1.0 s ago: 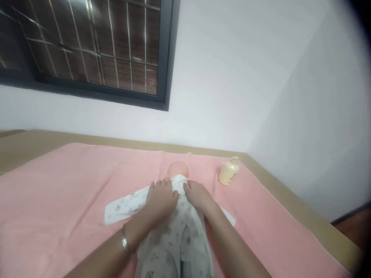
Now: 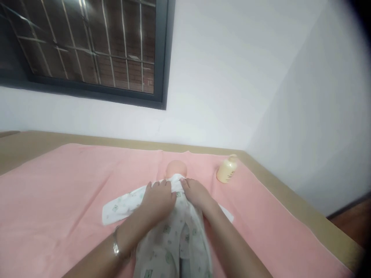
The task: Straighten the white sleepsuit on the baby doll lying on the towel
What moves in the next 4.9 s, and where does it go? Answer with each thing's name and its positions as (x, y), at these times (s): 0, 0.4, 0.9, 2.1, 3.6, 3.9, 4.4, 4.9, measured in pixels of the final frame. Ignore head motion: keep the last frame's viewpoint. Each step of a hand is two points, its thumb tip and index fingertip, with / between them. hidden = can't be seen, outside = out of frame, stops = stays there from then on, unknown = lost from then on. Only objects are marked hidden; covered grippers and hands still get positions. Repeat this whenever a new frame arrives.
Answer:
left hand: (173, 190)/(170, 191) (174, 183)/(173, 186) (171, 183)/(171, 185) (172, 179)/(167, 187) (174, 187)/(170, 190) stops
right hand: (182, 178)/(182, 188) (179, 180)/(182, 190) (178, 181)/(181, 191) (179, 180)/(184, 183) (182, 178)/(183, 188) (176, 185)/(179, 193) (178, 181)/(181, 190) (179, 181)/(182, 189)

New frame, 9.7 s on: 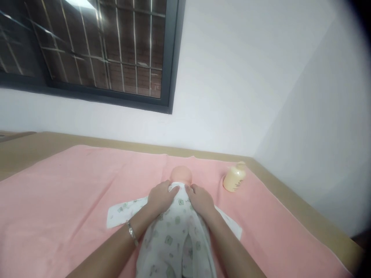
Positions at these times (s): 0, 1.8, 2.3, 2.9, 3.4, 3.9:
left hand: (177, 185)/(171, 192) (179, 193)/(174, 195) (179, 195)/(175, 197) (180, 197)/(175, 198) (178, 195)/(176, 197) (180, 193)/(175, 196)

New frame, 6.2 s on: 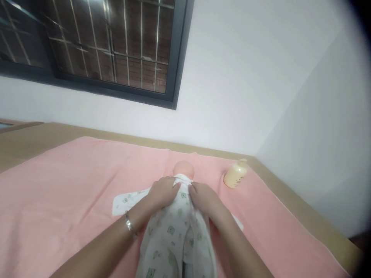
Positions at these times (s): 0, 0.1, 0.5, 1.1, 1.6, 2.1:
right hand: (191, 184)/(190, 193) (190, 182)/(190, 191) (189, 179)/(191, 187) stops

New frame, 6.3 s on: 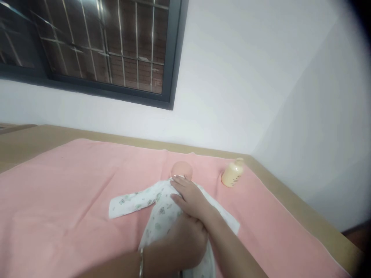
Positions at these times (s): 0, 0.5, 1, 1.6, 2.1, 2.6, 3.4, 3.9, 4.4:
baby doll in white patterned sleepsuit: (171, 216) (171, 216) (172, 210) (177, 210) (178, 210) (178, 210) (178, 207) (182, 199) (199, 205)
right hand: (173, 196)/(169, 181) (173, 195)/(169, 183) (173, 193)/(171, 176) (173, 192)/(171, 179) (174, 192)/(173, 177) (175, 191)/(173, 179) (169, 197)/(170, 182) (177, 191)/(174, 182) (244, 158)/(241, 142)

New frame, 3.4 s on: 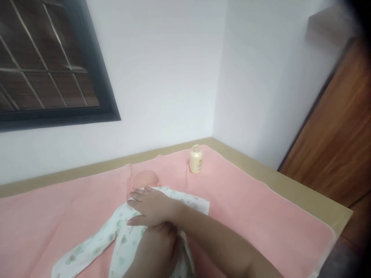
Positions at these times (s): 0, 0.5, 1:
baby doll in white patterned sleepsuit: (139, 232) (143, 219) (163, 215)
right hand: (126, 226)/(128, 206) (135, 213)/(132, 204) (195, 149)/(189, 135)

